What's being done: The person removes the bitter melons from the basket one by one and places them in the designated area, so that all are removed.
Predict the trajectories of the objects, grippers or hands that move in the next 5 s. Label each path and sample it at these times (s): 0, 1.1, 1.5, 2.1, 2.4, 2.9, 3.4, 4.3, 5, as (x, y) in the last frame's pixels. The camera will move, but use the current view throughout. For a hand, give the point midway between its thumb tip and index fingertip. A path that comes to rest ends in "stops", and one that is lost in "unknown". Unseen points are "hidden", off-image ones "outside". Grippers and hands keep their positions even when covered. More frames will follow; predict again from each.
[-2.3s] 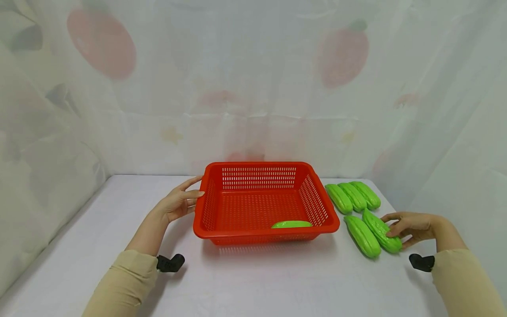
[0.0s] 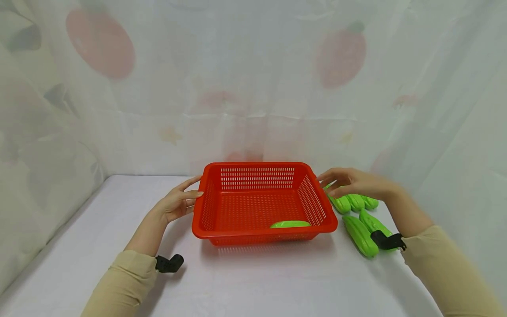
green bitter melon: (290, 226) (290, 226) (290, 226) (290, 226) (290, 226) (290, 226) (290, 226) (282, 209) (286, 195)
right hand: (319, 189) (280, 212) (276, 216) (275, 224) (276, 226) (277, 227) (278, 227) (272, 206) (278, 188)

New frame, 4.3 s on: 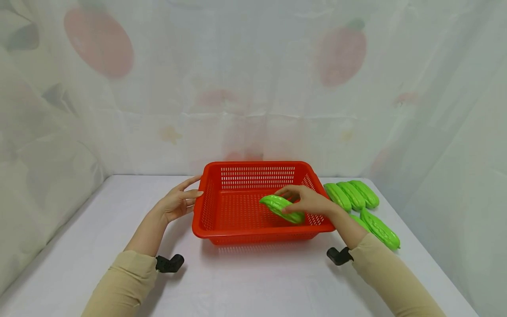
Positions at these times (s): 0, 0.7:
green bitter melon: (283, 209) (287, 194)
right hand: (273, 205) (279, 188)

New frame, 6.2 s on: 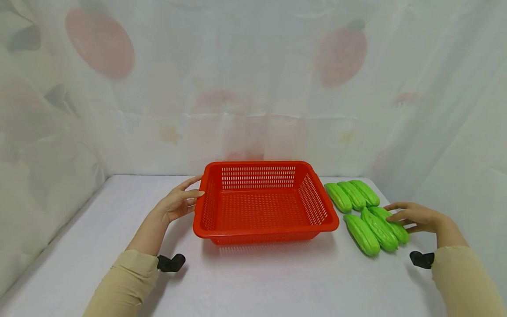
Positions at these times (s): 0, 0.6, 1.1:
right hand: (383, 216) (380, 203) (366, 186)

